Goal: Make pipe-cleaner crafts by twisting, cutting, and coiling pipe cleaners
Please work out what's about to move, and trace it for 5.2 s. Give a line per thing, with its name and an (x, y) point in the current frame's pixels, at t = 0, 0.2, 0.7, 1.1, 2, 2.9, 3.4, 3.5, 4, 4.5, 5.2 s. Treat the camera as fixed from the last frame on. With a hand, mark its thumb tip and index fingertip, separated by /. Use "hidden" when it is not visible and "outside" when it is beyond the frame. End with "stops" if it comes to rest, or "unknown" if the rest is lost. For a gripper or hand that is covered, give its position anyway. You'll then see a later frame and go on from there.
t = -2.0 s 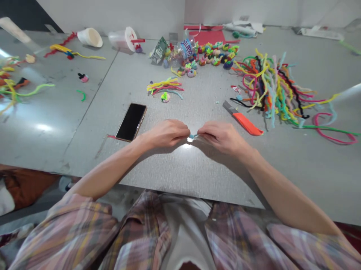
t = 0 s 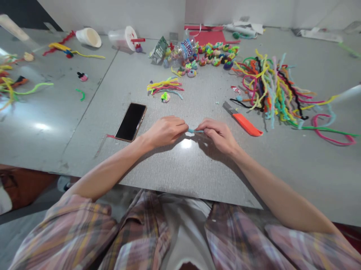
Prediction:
left hand: (184, 130)/(182, 134) (184, 130)/(183, 134) (185, 130)/(183, 134) (185, 131)/(183, 134) (187, 135)/(182, 140) (190, 136)/(184, 137) (189, 136)/(182, 139) (189, 136)/(182, 140) (190, 135)/(180, 142) (190, 134)/(181, 142) (190, 133)/(182, 135)
right hand: (204, 130)/(196, 135) (202, 130)/(196, 134) (196, 131)/(196, 135) (193, 135)/(196, 134) (195, 137)/(195, 137) (194, 138)/(193, 137) (193, 139)/(194, 139) (194, 139)/(194, 140) (194, 138)/(195, 141) (195, 138)/(194, 140) (197, 134)/(199, 138)

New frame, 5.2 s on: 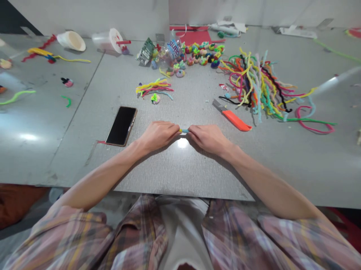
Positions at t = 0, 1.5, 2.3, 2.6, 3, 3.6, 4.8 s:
left hand: (182, 133)/(174, 135) (181, 136)/(171, 137) (179, 130)/(177, 132) (179, 130)/(176, 134) (182, 132)/(174, 136) (177, 125)/(175, 127) (179, 132)/(175, 131)
right hand: (189, 134)/(191, 137) (191, 134)/(188, 135) (189, 132)/(188, 133) (189, 132)/(188, 134) (189, 131)/(190, 136) (192, 128)/(194, 134) (175, 95)/(174, 96)

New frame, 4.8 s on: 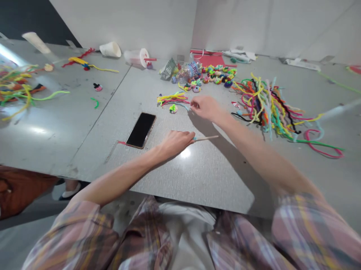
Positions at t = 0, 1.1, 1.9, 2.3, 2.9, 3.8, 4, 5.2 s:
clear stick wrapped with yellow and light blue pipe cleaners: (196, 139) (192, 134) (193, 139) (195, 139) (193, 124) (191, 127) stops
short pink pipe cleaner: (178, 102) (178, 102) (174, 102) (178, 98) (203, 130) (203, 129) (204, 127) (202, 129)
left hand: (194, 141)/(190, 140) (187, 117)/(192, 135) (194, 131)/(191, 141) (193, 138)/(193, 140) (190, 126)/(194, 128) (191, 130)/(191, 129) stops
right hand: (192, 108)/(191, 108) (189, 100)/(186, 100) (179, 102)/(179, 104) (186, 99)/(184, 99) (214, 129)/(209, 131) (213, 131)/(211, 135) (214, 130)/(213, 133) (211, 132)/(209, 135)

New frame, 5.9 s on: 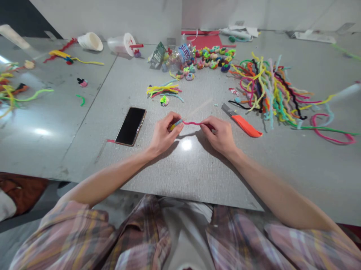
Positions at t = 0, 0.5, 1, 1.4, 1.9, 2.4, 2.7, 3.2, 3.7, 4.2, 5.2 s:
clear stick wrapped with yellow and light blue pipe cleaners: (180, 121) (180, 124) (192, 143) (192, 141) (185, 125) (192, 143) (188, 142) (185, 123) (191, 146) (187, 135) (189, 144)
short pink pipe cleaner: (192, 123) (193, 125) (196, 133) (195, 138) (188, 132) (192, 138) (191, 138) (189, 127) (193, 141) (190, 136) (190, 142)
left hand: (183, 123)/(180, 125) (184, 125)/(182, 130) (192, 143)/(188, 146) (193, 143)/(186, 145) (186, 126)/(183, 132) (191, 141)/(188, 146) (188, 142)/(184, 145) (185, 125)/(184, 129) (189, 146)/(189, 149) (187, 136)/(182, 138) (187, 143)/(185, 146)
right hand: (201, 125)/(200, 129) (201, 125)/(199, 129) (199, 126)/(199, 130) (197, 133)/(197, 138) (193, 140)/(190, 143) (194, 131)/(192, 136) (196, 133)/(193, 136) (194, 135)/(189, 135) (193, 135)/(193, 139) (193, 134)/(192, 138) (192, 138)/(192, 143)

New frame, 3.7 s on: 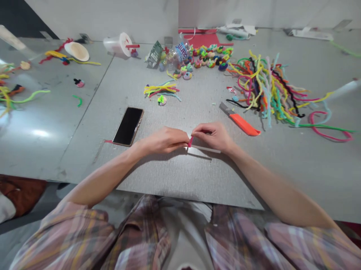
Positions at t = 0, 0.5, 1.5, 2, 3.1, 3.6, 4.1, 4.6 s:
clear stick wrapped with yellow and light blue pipe cleaners: (189, 146) (185, 135) (187, 143) (185, 133) (188, 139) (186, 136) (185, 132) (185, 132)
short pink pipe cleaner: (191, 141) (187, 135) (188, 142) (188, 133) (188, 138) (187, 136) (187, 132) (187, 132)
left hand: (187, 146)/(186, 148) (185, 136)/(180, 138) (184, 143)/(183, 145) (184, 134)/(182, 135) (183, 138)/(185, 140) (180, 134)/(180, 137) (180, 131)/(178, 134) (180, 132)/(180, 135)

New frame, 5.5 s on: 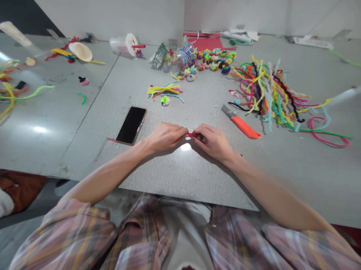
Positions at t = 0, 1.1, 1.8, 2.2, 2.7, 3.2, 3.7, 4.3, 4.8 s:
clear stick wrapped with yellow and light blue pipe cleaners: (189, 135) (189, 136) (187, 133) (187, 133) (187, 134) (187, 135) (187, 135) (189, 126) (190, 122)
short pink pipe cleaner: (191, 135) (191, 136) (191, 134) (191, 133) (190, 134) (190, 135) (190, 135) (195, 127) (197, 124)
left hand: (186, 135)/(182, 138) (186, 137)/(181, 139) (185, 136)/(180, 135) (185, 135)/(178, 136) (189, 137)/(181, 138) (187, 137)/(180, 140) (187, 137)/(181, 139) (180, 127)/(180, 124) (176, 118)/(174, 119)
right hand: (192, 137)/(193, 139) (191, 138)/(193, 141) (193, 135)/(194, 140) (194, 134)/(195, 140) (193, 135)/(195, 141) (193, 136)/(191, 139) (192, 136)/(191, 138) (197, 129)/(196, 131) (200, 125)/(199, 129)

